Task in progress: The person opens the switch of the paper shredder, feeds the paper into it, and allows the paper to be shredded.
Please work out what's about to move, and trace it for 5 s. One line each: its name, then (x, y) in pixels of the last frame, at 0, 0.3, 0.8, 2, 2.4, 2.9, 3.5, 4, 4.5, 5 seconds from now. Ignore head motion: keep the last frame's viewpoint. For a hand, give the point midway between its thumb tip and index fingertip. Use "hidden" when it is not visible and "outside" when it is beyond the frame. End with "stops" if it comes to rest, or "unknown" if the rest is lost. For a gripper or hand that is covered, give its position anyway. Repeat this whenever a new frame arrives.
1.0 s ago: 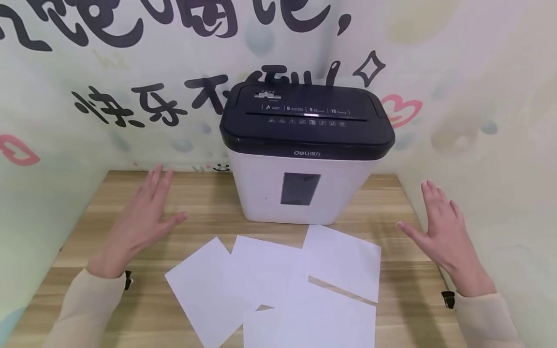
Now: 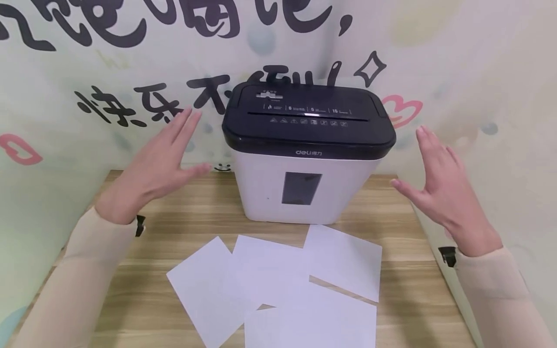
left hand: (206, 137) (227, 116) (253, 112) (272, 86) (272, 86) (272, 87) (266, 87) (230, 102) (216, 142) (199, 178)
right hand: (402, 156) (380, 139) (360, 125) unknown

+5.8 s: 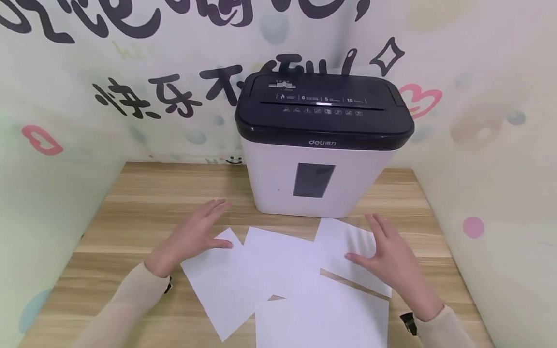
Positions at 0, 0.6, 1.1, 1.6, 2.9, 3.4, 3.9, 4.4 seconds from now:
white paper sheet: (282, 264) (282, 264) (282, 262) (280, 257) (301, 202) (316, 156) (333, 99) (337, 63)
left hand: (231, 226) (249, 243) (252, 243) (244, 245) (242, 198) (247, 155) (256, 100) (263, 71)
right hand: (356, 234) (321, 257) (314, 260) (319, 256) (356, 203) (377, 160) (399, 107) (406, 68)

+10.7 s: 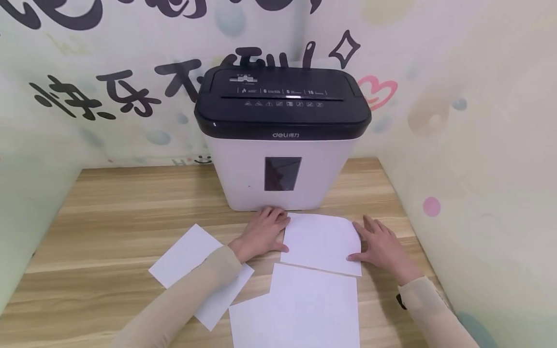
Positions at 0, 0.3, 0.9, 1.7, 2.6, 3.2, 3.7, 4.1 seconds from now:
white paper sheet: (320, 243) (320, 239) (325, 222) (299, 211) (281, 170) (284, 108) (287, 72) (284, 50)
left hand: (289, 235) (286, 237) (285, 219) (250, 212) (219, 174) (215, 116) (217, 76) (218, 51)
right hand: (350, 241) (353, 243) (359, 229) (348, 214) (342, 173) (350, 112) (353, 79) (346, 57)

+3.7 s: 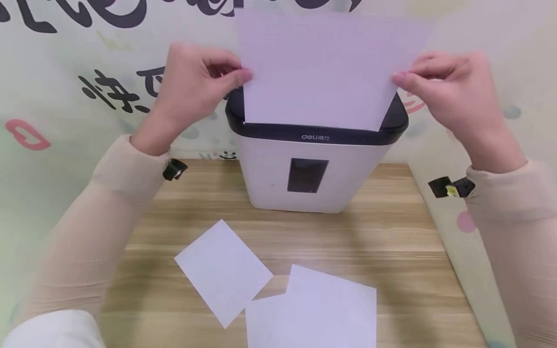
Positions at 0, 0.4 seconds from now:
white paper sheet: (323, 72) (321, 50)
left hand: (250, 75) (252, 50)
right hand: (393, 81) (387, 57)

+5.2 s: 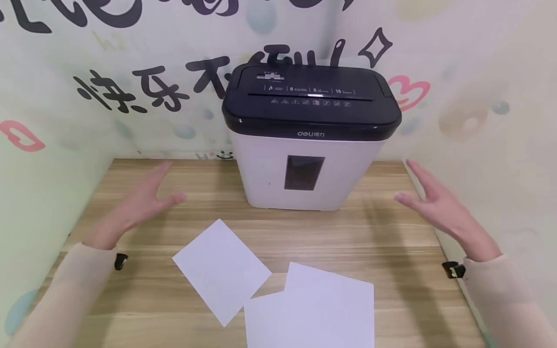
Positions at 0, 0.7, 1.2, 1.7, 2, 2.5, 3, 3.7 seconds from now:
white paper sheet: (222, 270) (222, 270) (222, 270) (222, 270) (225, 270) (236, 246) (242, 222) (261, 197)
left hand: (180, 178) (199, 222) (202, 236) (200, 243) (202, 244) (203, 223) (202, 216) (206, 203)
right hand: (401, 178) (322, 244) (279, 265) (268, 263) (268, 259) (271, 245) (282, 233) (317, 198)

